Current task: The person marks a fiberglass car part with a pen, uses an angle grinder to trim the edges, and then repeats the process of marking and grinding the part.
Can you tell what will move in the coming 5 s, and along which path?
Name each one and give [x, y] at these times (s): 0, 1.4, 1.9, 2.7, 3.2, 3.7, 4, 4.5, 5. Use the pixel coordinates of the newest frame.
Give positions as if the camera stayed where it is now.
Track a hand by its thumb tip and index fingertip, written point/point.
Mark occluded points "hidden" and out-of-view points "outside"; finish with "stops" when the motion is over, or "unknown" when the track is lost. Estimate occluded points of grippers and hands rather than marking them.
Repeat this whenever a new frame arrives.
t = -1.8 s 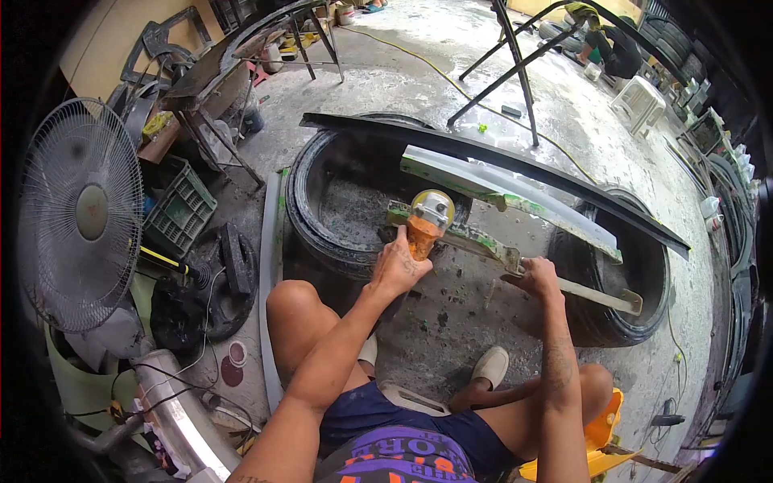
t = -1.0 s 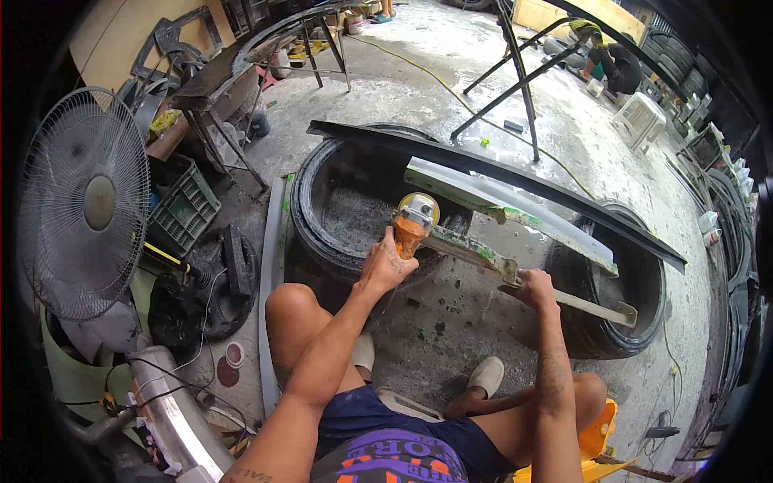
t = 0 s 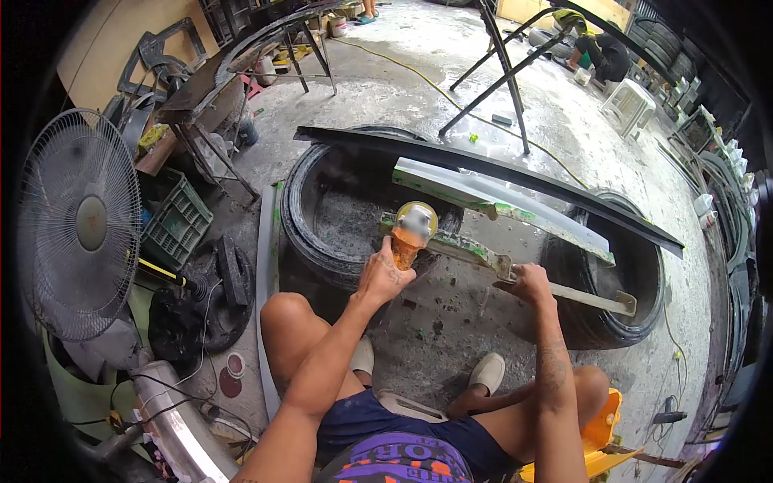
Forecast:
orange angle grinder: [409, 234] [414, 234] [416, 235] [396, 225] [398, 223] [386, 181] [384, 180] [400, 200] [414, 215]
left hand: [410, 269]/[393, 245] [414, 269]/[396, 242] [416, 269]/[398, 242] [401, 259]/[380, 232] [402, 256]/[382, 231] [394, 213]/[385, 186] [398, 198]/[390, 183] [397, 226]/[386, 199] [409, 241]/[397, 214]

